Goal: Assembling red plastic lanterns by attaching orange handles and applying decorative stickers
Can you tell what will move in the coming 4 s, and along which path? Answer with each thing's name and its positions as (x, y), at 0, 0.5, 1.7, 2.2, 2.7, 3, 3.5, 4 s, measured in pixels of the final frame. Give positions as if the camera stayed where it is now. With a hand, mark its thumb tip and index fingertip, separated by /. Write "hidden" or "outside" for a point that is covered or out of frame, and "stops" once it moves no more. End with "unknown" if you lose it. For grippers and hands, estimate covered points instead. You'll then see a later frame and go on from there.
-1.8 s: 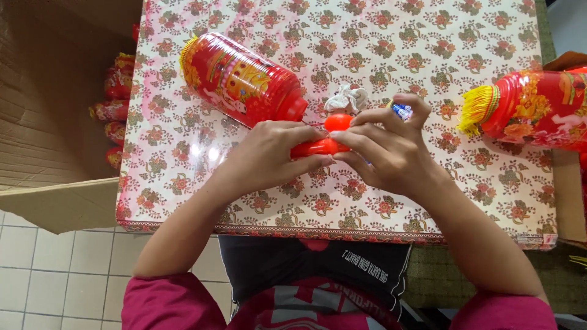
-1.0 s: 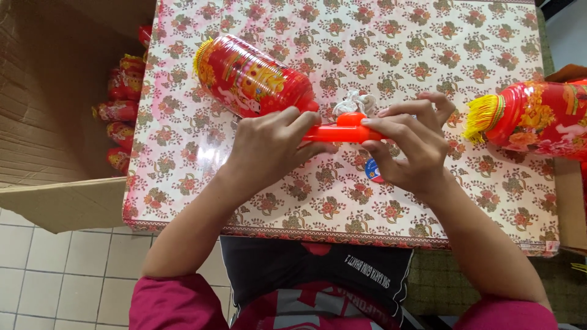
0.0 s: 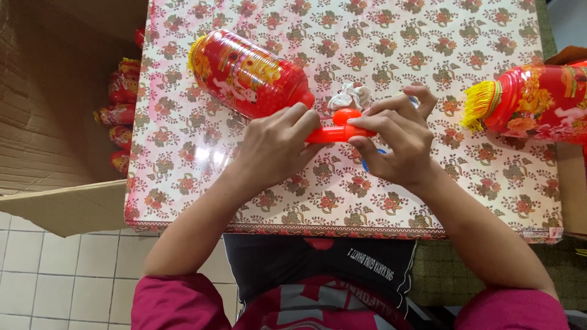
red plastic lantern with yellow tassel: (250, 75) (250, 75) (257, 79) (258, 90) (294, 107) (307, 114) (300, 107) (301, 107)
orange plastic lantern handle: (336, 133) (336, 130) (333, 155) (326, 118) hidden hidden hidden hidden
crumpled white tissue: (349, 97) (349, 97) (349, 97) (349, 97) (401, 92) (384, 88) hidden hidden
left hand: (329, 147)/(317, 128) (333, 141)/(327, 123) (268, 128)/(277, 54) (257, 82)/(239, 42) (266, 78)/(290, 69) (286, 87)/(311, 91) (273, 90)/(310, 93) (264, 78)/(316, 94)
right hand: (348, 140)/(351, 122) (342, 139)/(348, 122) (346, 158)/(340, 148) (356, 108)/(348, 87) (384, 84)/(389, 97) (384, 88)/(374, 83) (282, 174)/(277, 124) (285, 199)/(265, 157)

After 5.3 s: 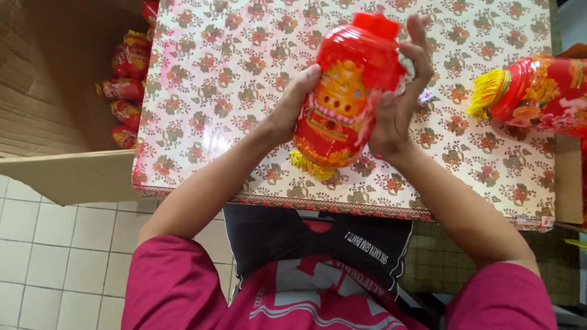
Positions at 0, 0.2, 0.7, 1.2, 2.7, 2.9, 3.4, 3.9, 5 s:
red plastic lantern with yellow tassel: (347, 96) (323, 70) (342, 74) (338, 85) (322, 70) (347, 80) (320, 67) (310, 66) (321, 69)
orange plastic lantern handle: hidden (385, 115) (393, 107) (400, 98) hidden (301, 47) (383, 27) (369, 24) hidden
crumpled white tissue: (405, 72) (355, 89) (363, 75) (365, 84) (348, 99) (386, 72) (335, 110) (348, 85) (401, 73)
left hand: (323, 72)/(347, 78) (287, 48)/(331, 56) (307, 49)/(329, 70) (314, 56)/(340, 76) (292, 61)/(330, 59) (311, 66)/(338, 77) (300, 49)/(342, 56) (274, 45)/(328, 41) (298, 73)/(311, 35)
right hand: (382, 89)/(400, 45) (351, 110)/(377, 46) (350, 119)/(371, 50) (355, 118)/(368, 55) (335, 100)/(372, 51) (375, 99)/(400, 33) (327, 127)/(322, 95) (344, 108)/(354, 55) (426, 46)/(403, 66)

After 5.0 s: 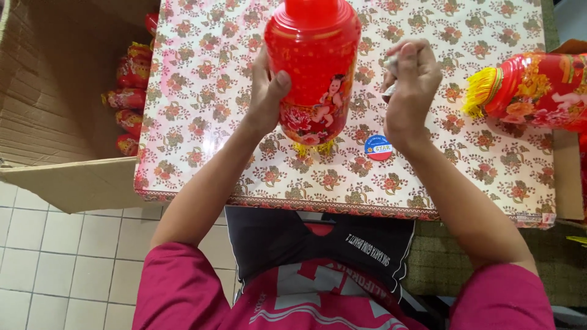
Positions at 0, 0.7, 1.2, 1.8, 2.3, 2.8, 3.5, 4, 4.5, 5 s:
red plastic lantern with yellow tassel: (312, 72) (334, 66) (348, 68) (341, 62) (320, 67) (342, 94) (341, 94) (336, 91) (344, 109) (333, 97)
orange plastic lantern handle: hidden (299, 20) (309, 17) hidden hidden (287, 60) (323, 30) (348, 9) (360, 17) (363, 18)
crumpled white tissue: (392, 73) (393, 61) (394, 48) (371, 80) (372, 64) (399, 72) (396, 60) (395, 65) (395, 70) (365, 94)
left hand: (288, 75)/(302, 39) (342, 115)/(300, 27) (356, 118)/(310, 33) (361, 111)/(303, 33) (304, 93)/(291, 28) (312, 87)/(337, 62) (308, 78)/(349, 66) (309, 63)/(335, 70) (319, 75)/(343, 94) (302, 61)/(346, 77)
right hand: (414, 47)/(393, 67) (411, 69)/(404, 86) (390, 85)/(407, 31) (369, 90)/(378, 80) (371, 64)/(371, 62) (380, 75)/(404, 46) (377, 72)/(425, 11) (337, 101)/(350, 47) (382, 78)/(413, 18) (350, 119)/(318, 90)

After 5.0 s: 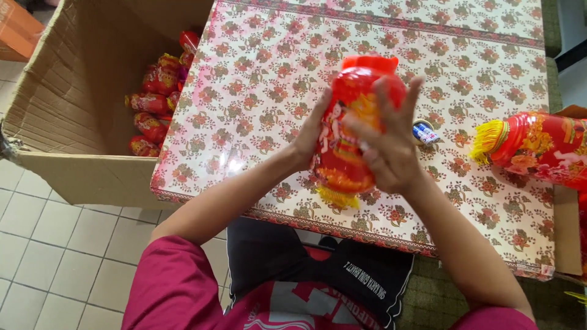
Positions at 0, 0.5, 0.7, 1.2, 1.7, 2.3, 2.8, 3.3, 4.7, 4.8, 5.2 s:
red plastic lantern with yellow tassel: (353, 126) (345, 112) (354, 127) (356, 115) (367, 139) (354, 121) (343, 106) (371, 133) (348, 114) (354, 125) (359, 128)
orange plastic lantern handle: (389, 62) (392, 64) (388, 57) (397, 62) (417, 78) (414, 94) (401, 84) (403, 77) (395, 75) stops
crumpled white tissue: (385, 128) (359, 143) (367, 140) (388, 132) (412, 124) (390, 131) (373, 136) (430, 100) (374, 138) (388, 128) (382, 132)
left hand: (330, 91)/(366, 111) (312, 79)/(355, 89) (338, 89)/(366, 102) (328, 81)/(360, 102) (344, 112)/(366, 124) (336, 86)/(357, 108) (312, 81)/(355, 88) (347, 114)/(370, 113) (322, 88)/(349, 93) (329, 101)/(347, 91) (341, 107)/(356, 105)
right hand: (369, 147)/(342, 119) (362, 144)/(361, 106) (372, 140)/(353, 109) (334, 176)/(319, 157) (409, 127)/(434, 76) (342, 163)/(321, 148) (365, 130)/(384, 92) (431, 102)/(448, 63) (376, 136)/(391, 85) (392, 126)/(407, 80) (382, 120)/(390, 86)

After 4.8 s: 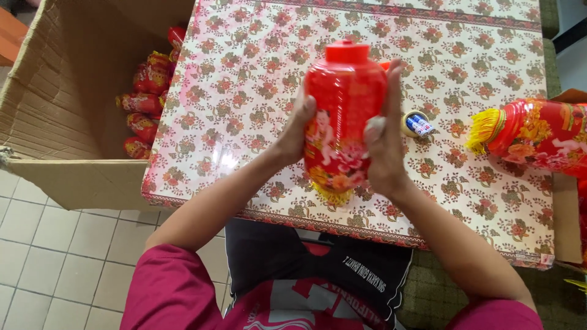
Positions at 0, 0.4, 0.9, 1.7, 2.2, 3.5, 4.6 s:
red plastic lantern with yellow tassel: (342, 121) (348, 124) (345, 120) (283, 75) (303, 65) (319, 49) (319, 49)
orange plastic lantern handle: (385, 66) (388, 66) (391, 70) (361, 88) (359, 96) (367, 135) (362, 134)
crumpled white tissue: (374, 126) (370, 129) (397, 98) (362, 114) (357, 152) stops
left hand: (315, 98)/(335, 85) (327, 104)/(345, 99) (319, 84)/(352, 102) (291, 121)/(311, 44) (263, 66)/(315, 43) (371, 146)/(362, 124) (366, 141)/(367, 124)
right hand: (381, 121)/(395, 72) (372, 115)/(377, 79) (398, 97)/(405, 59) (350, 121)/(350, 102) (373, 111)/(371, 89) (376, 140)/(375, 141) (373, 141)/(368, 131)

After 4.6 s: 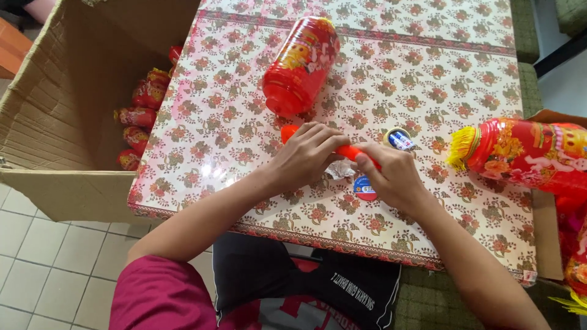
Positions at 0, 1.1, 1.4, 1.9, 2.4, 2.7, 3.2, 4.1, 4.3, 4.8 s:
orange plastic lantern handle: (343, 149) (345, 149) (346, 154) (330, 150) (325, 128) (312, 139) (311, 139) (322, 140) (320, 142) (314, 140)
orange handle tube cover: hidden hidden hidden (367, 148) (336, 149) (327, 128) (333, 128) (339, 147) (339, 149) (332, 148)
left hand: (347, 156)/(348, 140) (346, 153)/(341, 145) (341, 149)/(332, 152) (349, 162)/(351, 136) (333, 136)/(335, 138) (337, 134)/(324, 125) (341, 142)/(327, 124) (339, 143)/(333, 138) (335, 146)/(333, 139) (331, 140)/(324, 139)
right hand: (354, 156)/(350, 147) (349, 159)/(349, 144) (354, 163)/(355, 148) (348, 158)/(360, 135) (391, 137)/(391, 117) (390, 140)/(399, 121) (394, 158)/(397, 134) (389, 136)/(400, 132) (393, 134)/(402, 134) (387, 143)/(398, 139)

